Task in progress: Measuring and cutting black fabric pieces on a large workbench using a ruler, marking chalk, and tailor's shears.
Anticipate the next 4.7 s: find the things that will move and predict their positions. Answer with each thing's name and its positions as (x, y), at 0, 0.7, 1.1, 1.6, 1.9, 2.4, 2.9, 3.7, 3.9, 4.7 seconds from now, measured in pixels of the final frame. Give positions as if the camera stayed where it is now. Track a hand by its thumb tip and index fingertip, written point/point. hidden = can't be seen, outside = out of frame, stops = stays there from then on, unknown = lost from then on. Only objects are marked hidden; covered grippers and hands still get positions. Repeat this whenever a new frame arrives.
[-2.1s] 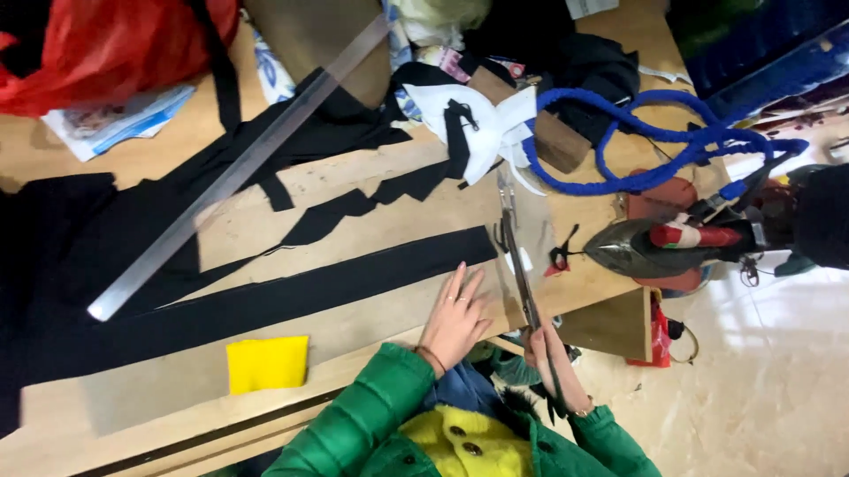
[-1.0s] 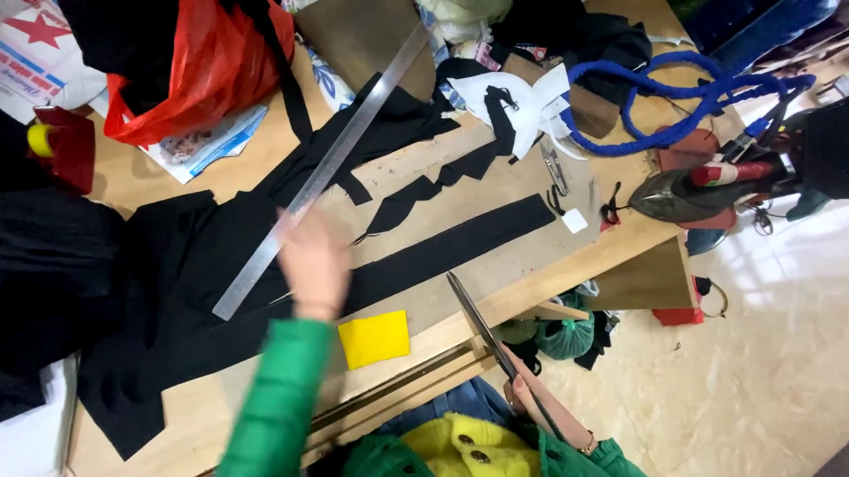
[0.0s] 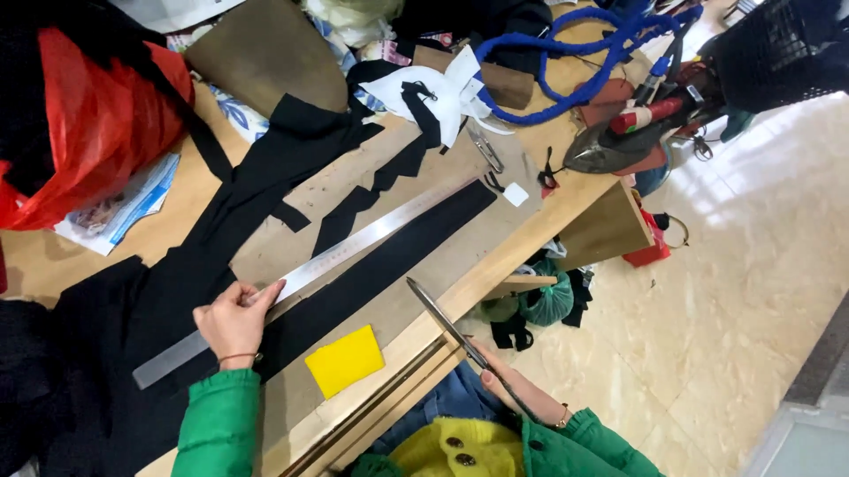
large tailor's shears: (467, 344) (468, 342) (463, 342) (463, 339) (462, 337) (463, 340) (463, 340) (461, 334) (459, 334) (438, 323)
long transparent ruler: (312, 270) (295, 283) (299, 284) (297, 291) (302, 288) (306, 290) (299, 287) (305, 282) stops
left hand: (281, 282)/(259, 301) (282, 284)/(253, 301) (286, 286)/(255, 303) (291, 291)/(259, 308) stops
right hand: (482, 371)/(469, 338) (483, 371)/(470, 337) (481, 368)/(467, 336) (484, 368)/(469, 335) (481, 367)/(466, 335) (483, 368)/(466, 336) (483, 370)/(469, 336) (479, 379)/(465, 346) (475, 368)/(464, 339) (437, 329)/(436, 309)

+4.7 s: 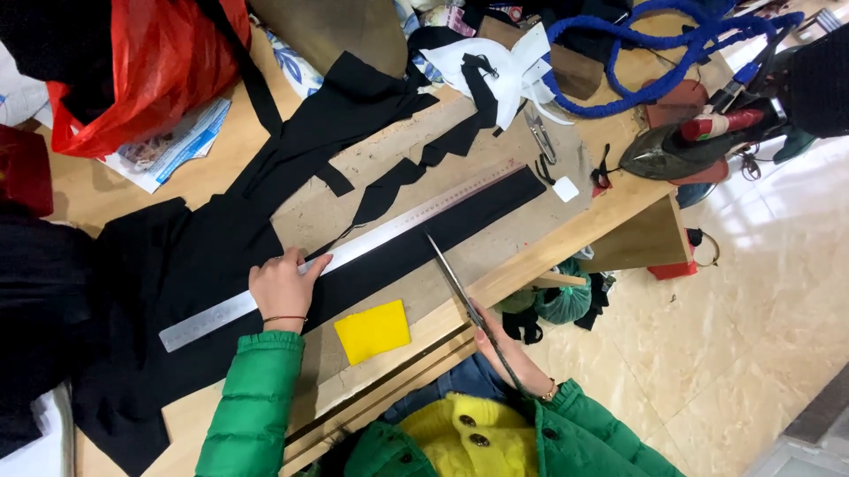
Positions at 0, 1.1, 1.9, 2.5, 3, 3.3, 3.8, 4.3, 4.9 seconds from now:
large tailor's shears: (475, 313) (470, 307) (500, 267) (425, 157) stops
long transparent ruler: (345, 252) (308, 204) (316, 185) stops
rectangular black fabric strip: (488, 208) (488, 208) (488, 208) (488, 208) (488, 208) (482, 208) (409, 281) (355, 287) (355, 284)
left hand: (328, 259)/(299, 273) (296, 211)/(271, 223) (347, 219)/(334, 214) (426, 244)/(415, 235) (430, 236)/(422, 227) (441, 236)/(436, 230) (354, 305)/(345, 301) (304, 298)/(296, 293) (302, 315)/(286, 306)
right hand: (473, 318)/(469, 297) (474, 317)/(467, 302) (485, 296)/(498, 265) (446, 178)/(422, 145) (492, 165)/(483, 155) (510, 197)/(506, 186) (455, 248)/(456, 239) (402, 254)/(402, 240) (412, 248)/(415, 219)

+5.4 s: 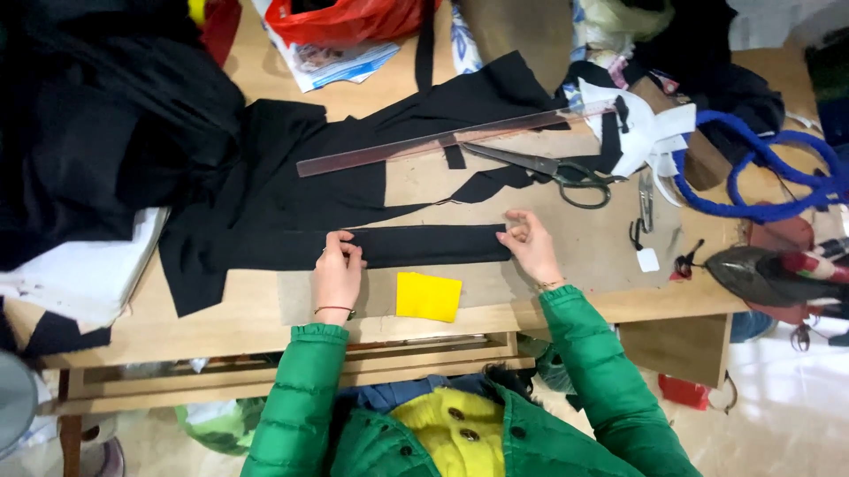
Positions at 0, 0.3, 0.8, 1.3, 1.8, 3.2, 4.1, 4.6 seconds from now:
large tailor's shears: (545, 166) (545, 166) (545, 166) (547, 166) (547, 163) (448, 329) (400, 361) (389, 346)
left hand: (356, 252)/(351, 241) (357, 265)/(355, 258) (365, 269)/(362, 260) (371, 287)/(366, 278) (368, 298)/(362, 284) (361, 265)/(356, 244) (350, 280)/(352, 263) (360, 270)/(365, 255)
right hand: (499, 236)/(509, 216) (502, 232)/(506, 213) (542, 198)/(545, 181) (563, 189)/(564, 160) (580, 189)/(579, 153) (465, 366)/(440, 351) (412, 397)/(393, 375) (387, 371)/(382, 347)

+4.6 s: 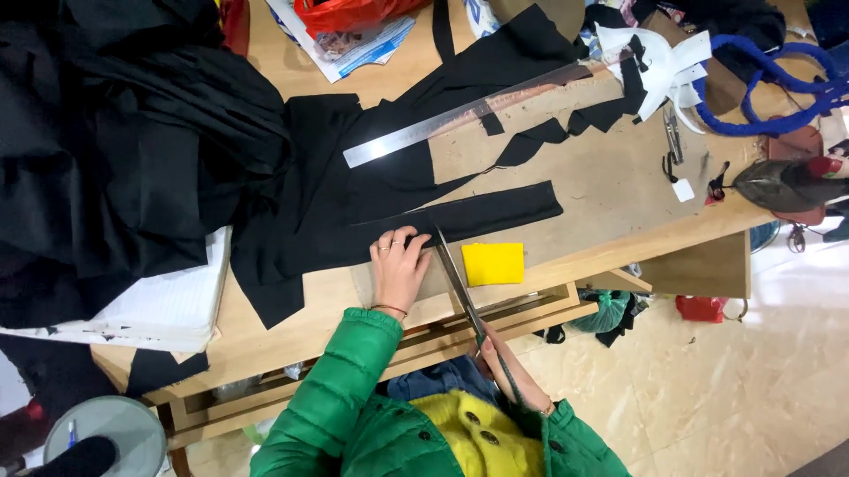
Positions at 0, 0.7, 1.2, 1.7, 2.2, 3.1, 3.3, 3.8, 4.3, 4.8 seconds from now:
large tailor's shears: (475, 318) (467, 306) (464, 303) (462, 296) (471, 298) (532, 307) (561, 305) (584, 304) (582, 281) (578, 278)
left hand: (425, 253)/(428, 238) (428, 246)/(433, 241) (428, 246)/(434, 243) (427, 245)/(433, 242) (418, 238)/(421, 236) (440, 246)/(438, 235) (461, 253)/(456, 235) (500, 294)/(491, 253) (547, 252)/(548, 211) (545, 243)/(541, 207)
right hand: (485, 341)/(463, 321) (474, 325)/(454, 311) (472, 323)/(453, 324) (468, 311)/(457, 325) (485, 323)/(462, 327) (557, 338)/(514, 329) (584, 336)/(539, 327) (608, 321)/(563, 319) (599, 300)/(559, 296) (588, 298)/(559, 295)

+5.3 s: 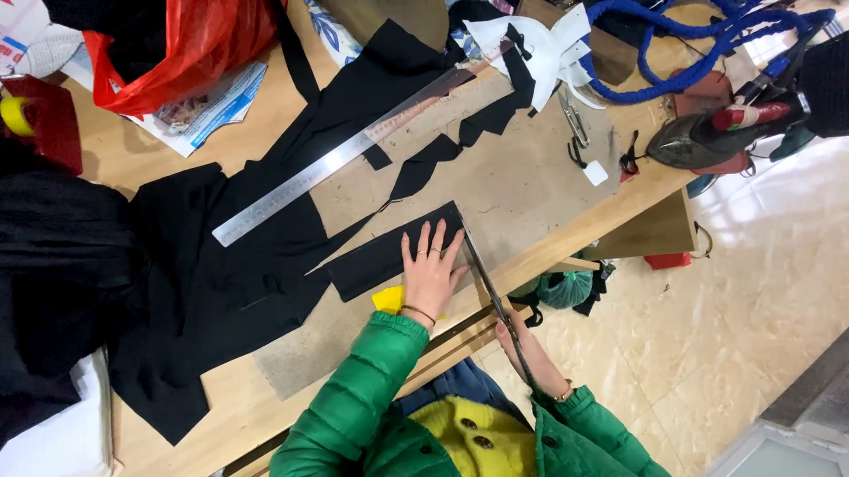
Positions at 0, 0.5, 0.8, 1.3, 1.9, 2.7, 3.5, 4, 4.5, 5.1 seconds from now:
large tailor's shears: (495, 299) (496, 304) (497, 304) (494, 292) (492, 292) (491, 286) (522, 256) (468, 270) (437, 292) (445, 249)
left hand: (467, 267)/(462, 229) (468, 267)/(457, 228) (468, 267)/(454, 226) (467, 267)/(449, 227) (468, 267)/(449, 227) (468, 268)/(448, 228) (473, 264)/(450, 228) (360, 306)/(349, 296) (361, 284)/(347, 286) (365, 288)/(356, 289)
right hand: (498, 323)/(492, 312) (502, 321)/(491, 324) (503, 317)/(492, 331) (499, 303)/(484, 312) (501, 301)/(486, 319) (497, 299)/(488, 317) (533, 280)/(526, 280) (499, 282)/(467, 283) (457, 313)/(436, 293) (471, 272)/(446, 260)

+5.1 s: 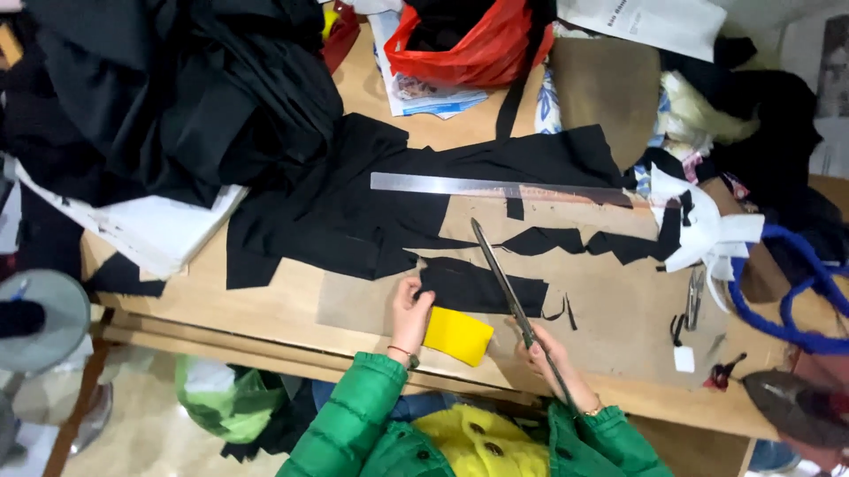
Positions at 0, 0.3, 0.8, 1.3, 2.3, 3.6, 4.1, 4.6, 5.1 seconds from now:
large tailor's shears: (517, 310) (522, 301) (524, 275) (521, 277) (519, 274) (484, 183) (429, 108) stops
left hand: (433, 291)/(426, 286) (430, 265)/(428, 264) (429, 269)/(410, 244) (431, 272)/(411, 245) (436, 271)/(404, 245) (216, 207)/(174, 184) (389, 293)/(379, 256) (385, 285)/(371, 256) (367, 285)/(367, 261)
right hand: (526, 344)/(509, 320) (549, 325)/(523, 301) (541, 318)/(527, 259) (540, 321)/(528, 258) (540, 319)/(529, 255) (500, 212)/(498, 173) (451, 140)/(451, 102) (452, 177)/(450, 151) (472, 335)/(469, 320)

